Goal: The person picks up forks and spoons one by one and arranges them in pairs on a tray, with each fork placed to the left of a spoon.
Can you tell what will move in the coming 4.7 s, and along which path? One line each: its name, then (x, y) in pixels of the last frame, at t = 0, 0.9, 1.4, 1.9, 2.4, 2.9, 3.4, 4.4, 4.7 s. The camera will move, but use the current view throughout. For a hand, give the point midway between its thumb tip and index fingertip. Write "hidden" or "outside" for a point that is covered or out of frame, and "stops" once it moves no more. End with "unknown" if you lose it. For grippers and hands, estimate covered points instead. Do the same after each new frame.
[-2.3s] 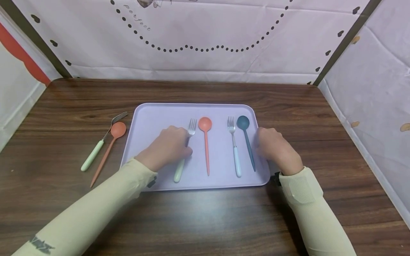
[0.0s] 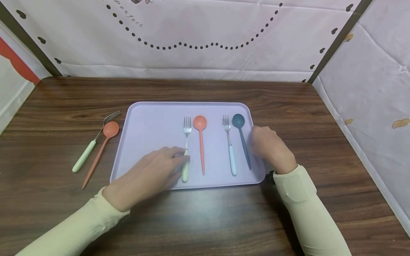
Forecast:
left hand: (178, 163) (179, 163) (178, 162) (167, 157) (151, 152) (136, 149) (127, 146) (105, 152) (97, 153)

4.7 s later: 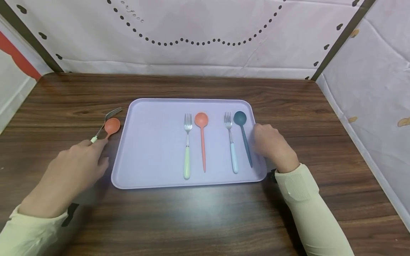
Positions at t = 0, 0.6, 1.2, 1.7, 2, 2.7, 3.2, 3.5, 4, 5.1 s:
orange plastic spoon: (101, 149) (101, 149) (104, 146) (112, 143) (122, 142) (133, 145) (144, 146) (147, 145) (148, 146) (153, 146)
left hand: (98, 150) (91, 156) (96, 149) (107, 144) (114, 147) (128, 147) (137, 148) (141, 148) (140, 150) (145, 159)

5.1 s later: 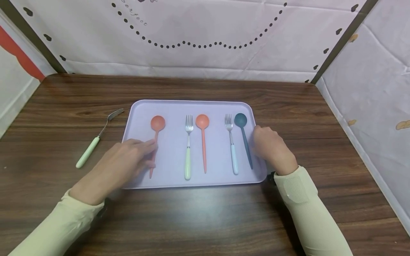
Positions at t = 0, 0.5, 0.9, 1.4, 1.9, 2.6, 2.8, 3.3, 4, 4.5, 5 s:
green-handled fork: (99, 137) (99, 137) (99, 137) (99, 137) (99, 137) (99, 137) (98, 137) (98, 138) (111, 137) (117, 138) (123, 143)
left hand: (147, 159) (149, 156) (145, 157) (134, 145) (117, 145) (94, 141) (90, 142) (86, 146) (97, 146) (104, 146) (112, 151)

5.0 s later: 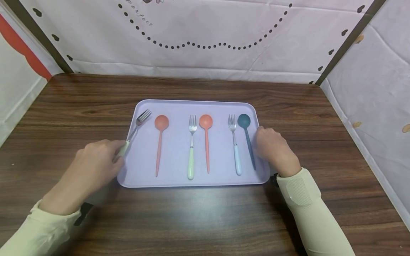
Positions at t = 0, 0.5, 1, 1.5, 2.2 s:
green-handled fork: (128, 142) (132, 143) (138, 145) (141, 146) (144, 147)
left hand: (117, 150) (119, 157) (127, 159) (129, 163) (132, 164)

